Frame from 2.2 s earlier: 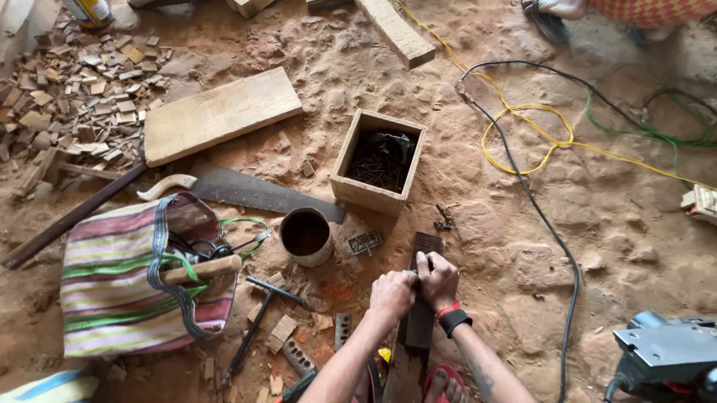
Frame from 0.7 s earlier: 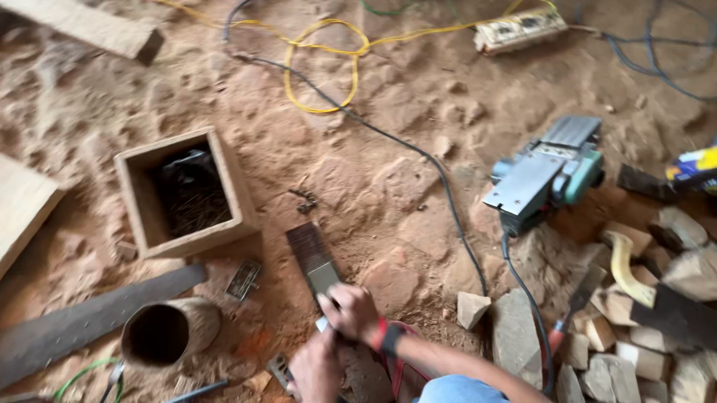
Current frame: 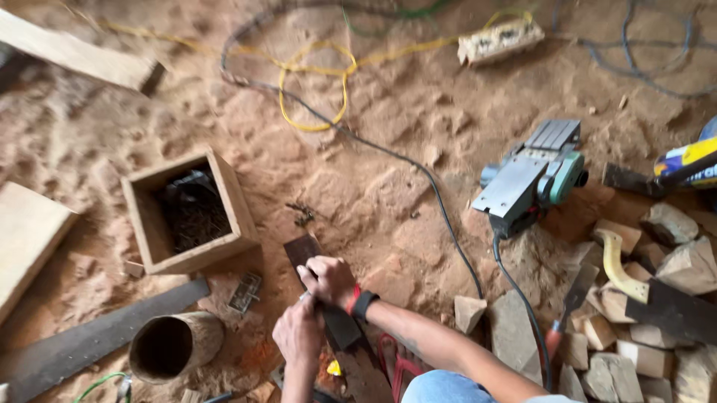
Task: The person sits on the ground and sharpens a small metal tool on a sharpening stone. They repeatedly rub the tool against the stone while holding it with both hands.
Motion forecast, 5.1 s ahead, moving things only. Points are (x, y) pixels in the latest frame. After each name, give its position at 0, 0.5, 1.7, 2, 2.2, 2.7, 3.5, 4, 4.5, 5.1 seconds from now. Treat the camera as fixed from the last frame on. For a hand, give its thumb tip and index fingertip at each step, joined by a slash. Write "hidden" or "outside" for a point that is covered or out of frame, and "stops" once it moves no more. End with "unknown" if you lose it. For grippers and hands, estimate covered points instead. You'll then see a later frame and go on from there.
small metal blade: (307, 296) (315, 309) (309, 291) (334, 341) (318, 309) (325, 336) (307, 295) (308, 291) (313, 295) (315, 280)
left hand: (318, 308)/(317, 302) (328, 325)/(322, 319) (314, 309)/(315, 299) (345, 356)/(343, 333) (324, 329)/(326, 310) (340, 355)/(333, 336) (316, 313)/(312, 306) (316, 310)/(316, 301) (325, 314)/(322, 299) (325, 295)/(324, 289)
right hand: (299, 266)/(313, 274) (306, 279)/(318, 285) (301, 265)/(315, 272) (324, 308)/(340, 317) (311, 276)/(324, 283) (312, 303)/(327, 308) (292, 263)/(306, 269) (296, 260)/(308, 265) (301, 266)/(317, 272) (300, 263)/(312, 267)

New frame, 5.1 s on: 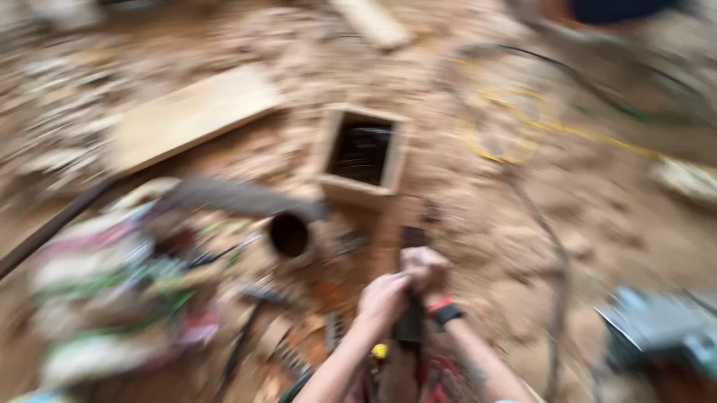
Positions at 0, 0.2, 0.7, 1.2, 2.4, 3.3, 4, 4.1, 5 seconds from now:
small metal blade: (406, 275) (402, 293) (406, 273) (411, 266) (413, 274) (405, 295) (411, 270) (411, 274) (401, 306)
left hand: (404, 293)/(407, 288) (404, 316)/(403, 315) (409, 290)/(414, 284) (406, 279)/(418, 270) (413, 292)/(419, 281) (398, 311)/(411, 300) (401, 283)/(416, 275) (403, 292)/(416, 283) (387, 326)/(405, 310)
right hand: (405, 254)/(410, 264) (401, 269)/(410, 279) (408, 243)/(418, 253) (417, 236)/(424, 246) (416, 256)/(422, 260) (412, 276)/(418, 282) (414, 249)/(420, 253) (413, 256)/(420, 260) (405, 287)/(409, 291)

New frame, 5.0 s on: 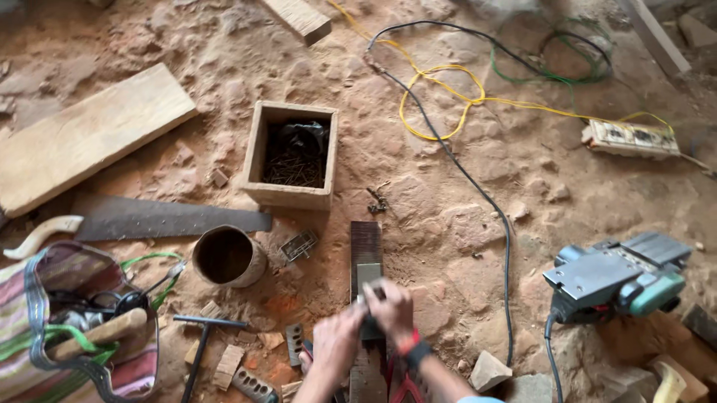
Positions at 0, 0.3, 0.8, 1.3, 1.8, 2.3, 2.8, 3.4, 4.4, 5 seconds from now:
small metal blade: (363, 301) (363, 280) (366, 265) (363, 265) (368, 279) (371, 301) (371, 315) (374, 302) (377, 282) (374, 295)
left hand: (352, 323)/(368, 304) (354, 299)/(366, 283) (356, 286)/(367, 270) (348, 282)/(360, 271) (354, 299)/(370, 287) (360, 319)/(375, 312) (367, 340)/(376, 321) (373, 312)/(379, 305) (376, 300)/(380, 284) (379, 317)/(382, 301)
right hand: (364, 282)/(369, 285) (362, 259)/(368, 263) (363, 244)/(370, 248) (361, 237)/(369, 243) (370, 256)/(375, 261) (371, 278)/(378, 284) (371, 295)/(377, 298) (370, 270)/(377, 273) (375, 263)/(380, 263) (372, 273)/(377, 271)

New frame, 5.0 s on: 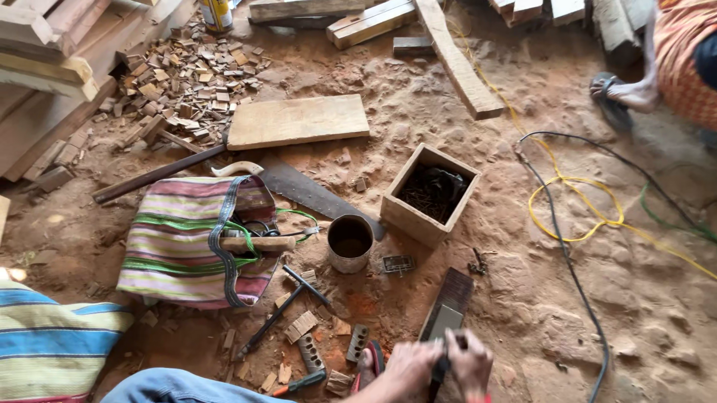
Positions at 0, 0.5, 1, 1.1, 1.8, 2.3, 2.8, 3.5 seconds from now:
small metal blade: (441, 345) (450, 328) (459, 312) (454, 327) (437, 358) (449, 340) (452, 328) (439, 356)
left hand: (439, 365)/(450, 352) (448, 300)/(451, 295) (452, 326)/(455, 324) (448, 340)/(453, 334) (436, 378)/(443, 365) (434, 347)/(445, 346) (444, 340)/(451, 337) (436, 371)/(440, 363)
right hand: (447, 325)/(452, 327) (451, 271)/(455, 274) (460, 293)/(465, 299) (454, 307)/(460, 313) (442, 339)/(449, 344) (457, 323)/(462, 324) (461, 310)/(466, 315) (447, 340)/(453, 345)

